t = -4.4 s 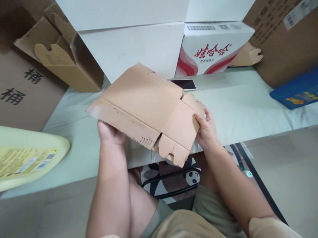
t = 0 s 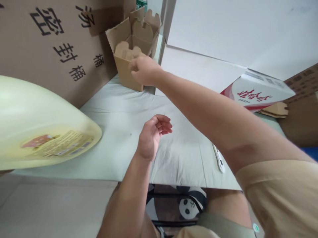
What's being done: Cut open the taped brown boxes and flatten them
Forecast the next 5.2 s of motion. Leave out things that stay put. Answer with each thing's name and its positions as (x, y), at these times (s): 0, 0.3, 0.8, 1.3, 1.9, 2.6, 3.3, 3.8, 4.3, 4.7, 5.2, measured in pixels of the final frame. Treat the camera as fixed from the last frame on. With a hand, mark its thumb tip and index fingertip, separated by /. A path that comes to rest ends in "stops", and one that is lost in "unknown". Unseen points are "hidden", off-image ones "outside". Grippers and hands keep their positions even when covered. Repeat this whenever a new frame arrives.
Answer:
small taped brown cardboard box: (128, 61) (132, 62) (153, 99) (203, 151) (197, 155) (217, 132) (191, 160) (190, 161) (190, 160) (191, 161) (187, 161)
white utility knife: (219, 159) (219, 159) (219, 159) (219, 159) (219, 159) (219, 159) (219, 159) (219, 159) (218, 154) (278, 164) (225, 162)
left hand: (157, 116)/(168, 122) (153, 115)/(165, 121) (119, 125)/(118, 117) (179, 128)/(180, 127) (180, 126)/(186, 126) unknown
right hand: (128, 65)/(130, 70) (138, 72)/(137, 66) (184, 111)/(189, 123) (229, 164)/(262, 155) (234, 182)/(226, 164) (240, 193)/(242, 157) (215, 182)/(204, 163) (228, 163)/(216, 154) (217, 162)/(215, 156) (256, 187)/(268, 170) (213, 166)/(210, 154)

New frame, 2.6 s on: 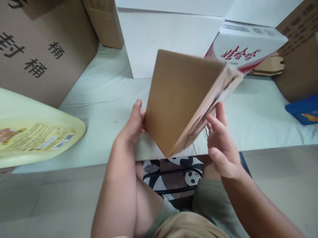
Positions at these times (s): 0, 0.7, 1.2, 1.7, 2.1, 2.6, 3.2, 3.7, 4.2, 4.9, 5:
small taped brown cardboard box: (186, 99) (173, 135) stops
white utility knife: (206, 128) (206, 128) (206, 128) (205, 126) (231, 112) (189, 125) (189, 126) (184, 127) (192, 130) (197, 133) (193, 133)
right hand: (206, 149)/(206, 117) (190, 147)/(179, 133) (207, 130)/(198, 124) (204, 132)/(203, 128) (213, 139)/(221, 120) (179, 131)/(175, 120) (181, 131)/(175, 123) (181, 133)/(173, 126) (183, 134)/(176, 128) (189, 136)/(182, 130) (187, 137)/(179, 131)

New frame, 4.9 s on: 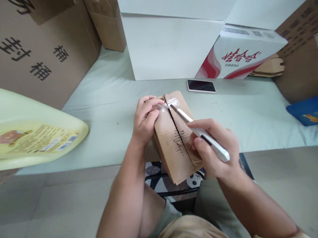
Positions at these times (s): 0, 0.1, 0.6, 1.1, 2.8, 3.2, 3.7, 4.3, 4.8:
small taped brown cardboard box: (176, 138) (176, 138) (175, 138) (173, 139) hidden (177, 138) (178, 140) (171, 146) (164, 146)
white utility knife: (201, 134) (197, 134) (192, 136) (180, 136) (187, 138) (207, 135) (216, 138) (204, 143) (204, 139)
right hand: (193, 137)/(186, 131) (191, 138)/(183, 132) (187, 140)/(178, 134) (177, 143)/(166, 131) (183, 145)/(173, 138) (196, 140)/(189, 133) (200, 144)/(193, 137) (191, 146)/(185, 141) (192, 143)/(185, 138)

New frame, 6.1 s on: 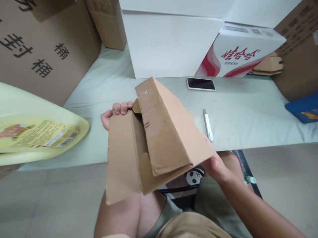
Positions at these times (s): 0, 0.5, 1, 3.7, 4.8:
small taped brown cardboard box: (157, 139) (166, 116) (165, 113) (261, 95) (261, 67)
left hand: (110, 109)/(116, 117) (117, 96)/(118, 92) (138, 100)/(141, 115) (158, 92)/(163, 94) (161, 87)/(167, 92)
right hand: (211, 160)/(190, 135) (201, 135)/(208, 123) (196, 133)/(195, 123) (271, 128)/(274, 137) (278, 69)/(272, 74)

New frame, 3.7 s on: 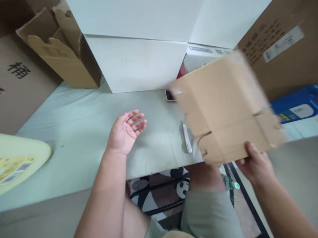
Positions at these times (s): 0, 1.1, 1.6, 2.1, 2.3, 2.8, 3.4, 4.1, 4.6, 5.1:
small taped brown cardboard box: (228, 109) (230, 81) stops
small taped brown cardboard box: (65, 58) (65, 58) (65, 58) (42, 73) (33, 78) (113, 156) (145, 152) (141, 154) (145, 149) (138, 118)
left hand: (129, 112)/(136, 113) (133, 106)/(140, 111) (88, 118)/(100, 121) (56, 128)/(75, 131) (43, 138)/(58, 135) (61, 128)/(100, 117) (108, 124)/(127, 127) (120, 122)/(121, 116) (116, 124)/(123, 121) (112, 118)/(127, 126)
right hand: (238, 142)/(244, 148) (242, 83)/(239, 87) (154, 95)/(149, 94) unknown

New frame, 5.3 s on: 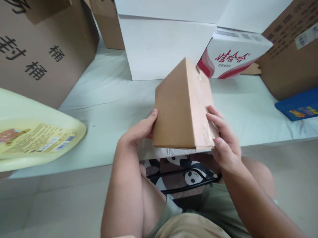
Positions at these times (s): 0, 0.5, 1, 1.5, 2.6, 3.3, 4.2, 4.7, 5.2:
small taped brown cardboard box: (185, 107) (178, 125) (179, 125) (178, 126) (174, 128) (174, 129) (175, 128) (176, 128) (174, 131)
white utility knife: (202, 128) (202, 128) (202, 128) (205, 123) (188, 116) (190, 117) (223, 108) (199, 116) (199, 116)
left hand: (157, 109)/(160, 125) (157, 103)/(151, 90) (158, 108)/(160, 102) (158, 108)/(160, 102) (162, 108)/(162, 104) (163, 107)/(162, 105) (159, 106)/(152, 88) (154, 101)/(150, 86) (152, 101)/(154, 88)
right hand: (212, 137)/(204, 116) (192, 139)/(182, 133) (199, 136)/(185, 134) (205, 131)/(206, 122) (184, 121)/(177, 114) (185, 122)/(178, 116) (212, 117)/(210, 108) (203, 144)/(200, 124) (193, 157)/(198, 128)

